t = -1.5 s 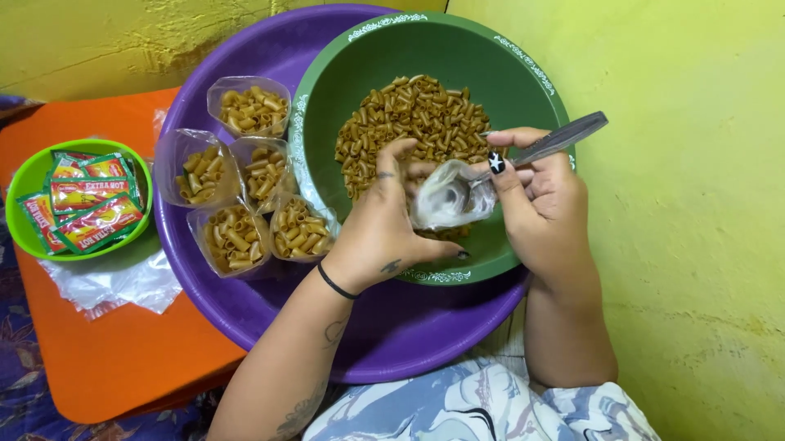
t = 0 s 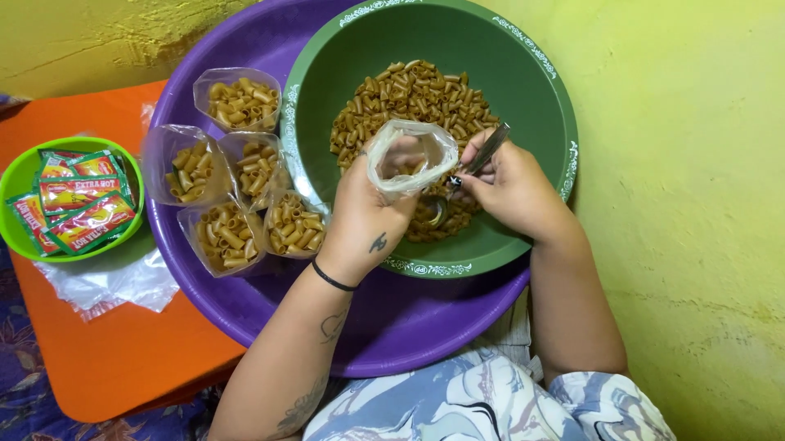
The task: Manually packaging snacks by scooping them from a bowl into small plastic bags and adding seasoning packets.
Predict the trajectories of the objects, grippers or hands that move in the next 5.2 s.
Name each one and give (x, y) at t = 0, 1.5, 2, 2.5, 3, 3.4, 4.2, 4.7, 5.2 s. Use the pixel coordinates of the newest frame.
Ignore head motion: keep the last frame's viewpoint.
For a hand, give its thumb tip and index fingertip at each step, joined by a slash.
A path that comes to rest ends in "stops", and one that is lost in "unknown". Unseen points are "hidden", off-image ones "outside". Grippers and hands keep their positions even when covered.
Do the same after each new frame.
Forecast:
metal spoon: (464, 175) (495, 198) (508, 240) (564, 187) (521, 229) (553, 138) (527, 148) (495, 182) (464, 245)
nearly empty clear plastic bag: (411, 159) (417, 163) (415, 185) (455, 194) (432, 196) (430, 169) (410, 173) (409, 196) (410, 196)
left hand: (416, 181)/(416, 136) (426, 190)/(423, 140) (440, 197)/(426, 154) (435, 204)/(427, 145) (405, 163)/(437, 163) (379, 161)/(404, 147) (365, 163)/(389, 157) (382, 159)/(414, 153) (382, 161)/(419, 161)
right hand: (462, 179)/(465, 160) (455, 184)/(475, 194) (465, 218)/(478, 223) (518, 178)/(532, 180) (478, 212)/(483, 213) (547, 134)/(554, 133) (528, 145)/(535, 128) (467, 180)/(481, 167) (442, 237)/(443, 229)

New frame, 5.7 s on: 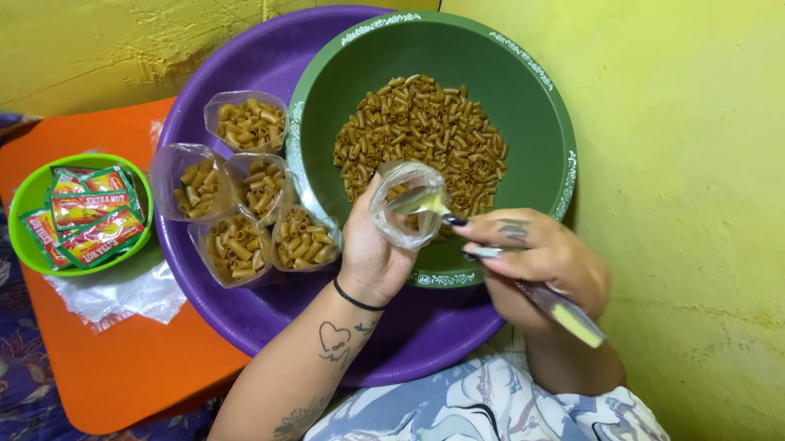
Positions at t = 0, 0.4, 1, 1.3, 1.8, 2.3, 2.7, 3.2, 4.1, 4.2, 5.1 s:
metal spoon: (497, 255) (519, 244) (477, 181) (505, 176) (542, 166) (487, 168) (489, 174) (580, 152) (509, 234) (494, 227) (515, 232)
nearly empty clear plastic bag: (408, 205) (410, 204) (407, 201) (405, 193) (410, 192) (412, 191) (410, 192) (413, 185) (416, 198) (424, 196) (420, 189)
left hand: (379, 173)/(417, 171) (381, 173)/(419, 170) (371, 172)/(400, 172) (363, 174)/(391, 170) (365, 175)/(404, 160) (367, 172)/(396, 169) (364, 170)/(394, 169) (363, 175)/(395, 159) (372, 172)/(415, 166) (378, 172)/(421, 163) (370, 174)/(406, 162)
right hand: (469, 260)/(482, 264) (538, 266)/(525, 261) (480, 180)/(477, 171) (513, 167)/(518, 154) (570, 145)/(609, 149) (492, 170)/(489, 162) (501, 165)/(506, 148) (617, 128)/(650, 121) (496, 254)/(521, 251) (482, 237)/(500, 237) (506, 254)/(535, 257)

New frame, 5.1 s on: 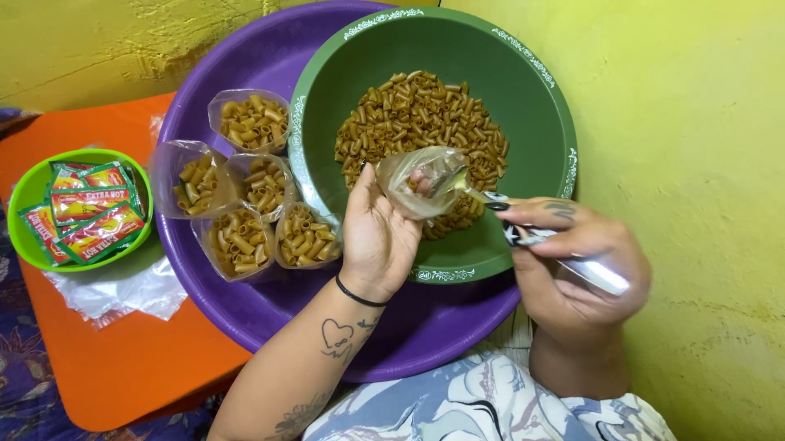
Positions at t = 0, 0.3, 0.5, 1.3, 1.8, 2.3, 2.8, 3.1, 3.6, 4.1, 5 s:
metal spoon: (515, 224) (508, 236) (513, 243) (516, 212) (560, 150) (485, 178) (434, 223) stops
nearly empty clear plastic bag: (420, 183) (419, 188) (419, 193) (411, 189) (413, 188) (414, 187) (412, 190) (452, 161) (436, 183) (352, 181) (352, 181)
filled bag of macaroni snacks: (251, 121) (251, 121) (251, 121) (251, 121) (251, 121) (251, 121) (251, 121) (251, 121) (251, 121) (251, 121) (245, 155)
left hand: (369, 168)/(406, 156) (371, 166)/(411, 158) (371, 166)/(416, 159) (378, 166)/(422, 154) (379, 165)/(417, 153) (378, 159)/(413, 156) (377, 166)/(418, 157) (407, 179)/(449, 170) (427, 288)/(445, 246) (151, 261)/(141, 243) (240, 200)/(227, 196)
right hand: (506, 245)/(535, 247) (500, 262)/(527, 262) (510, 281)/(523, 265) (530, 245)/(571, 247) (581, 147)/(603, 149) (496, 164)/(522, 122) (449, 161)/(441, 148) (497, 118)/(504, 105) (474, 158)/(467, 147) (271, 177)/(271, 149) (287, 185)/(287, 176)

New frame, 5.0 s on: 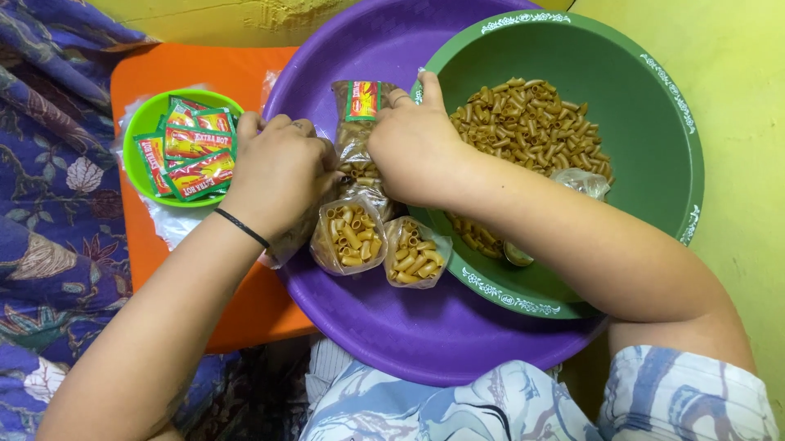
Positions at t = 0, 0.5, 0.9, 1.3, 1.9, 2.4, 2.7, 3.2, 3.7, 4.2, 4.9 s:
filled bag of macaroni snacks: (359, 132) (337, 136) (334, 108) (354, 71) (399, 56) (397, 57) (377, 75) stops
filled bag of macaroni snacks: (374, 200) (374, 200) (374, 200) (374, 200) (374, 200) (374, 200) (374, 200) (374, 200) (363, 192) (361, 217) (354, 214)
filled bag of macaroni snacks: (350, 236) (350, 236) (350, 236) (350, 236) (350, 236) (350, 236) (350, 236) (350, 236) (349, 238) (334, 250) (324, 261)
left hand: (342, 175)/(330, 168) (295, 123)/(292, 133) (289, 87)/(278, 100) (317, 65)/(305, 71) (373, 51)/(365, 63) (369, 72)/(348, 57) (270, 191)/(247, 170) (378, 269)/(358, 237) (341, 271)/(335, 266) (325, 275)/(318, 281) (315, 295)/(307, 298)
right hand: (394, 172)/(392, 162) (375, 111)/(388, 126) (360, 58)/(377, 69) (392, 21)/(400, 34) (423, 5)/(428, 18) (427, 17)/(427, 13) (375, 86)/(373, 57) (419, 247)/(407, 203) (378, 195)/(376, 192) (347, 219)/(336, 204) (359, 189)/(344, 179)

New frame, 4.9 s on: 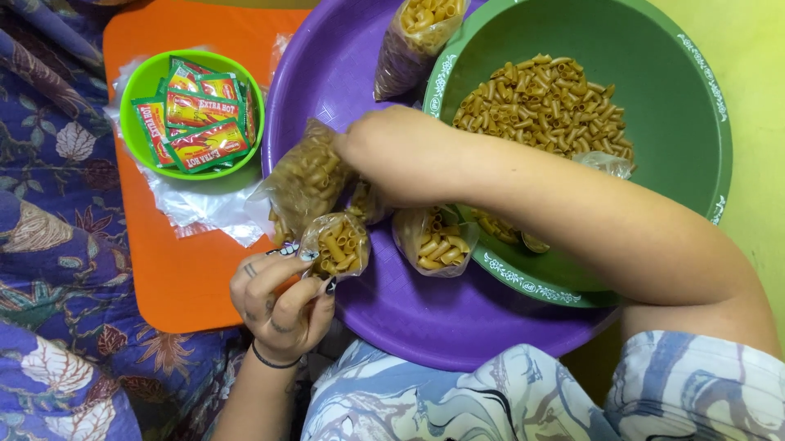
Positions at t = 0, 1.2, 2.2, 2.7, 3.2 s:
filled bag of macaroni snacks: (365, 196) (383, 148) (396, 129) (398, 101) (397, 99)
filled bag of macaroni snacks: (336, 245) (381, 254) stops
left hand: (326, 281)/(319, 284) (335, 162)/(334, 127) (362, 121)/(380, 129) (361, 104)/(376, 118) (335, 190)/(318, 159)
right hand: (375, 170)/(358, 158) (412, 113)/(411, 106) (408, 76)/(401, 87) (409, 44)/(395, 47) (410, 56)/(392, 37)

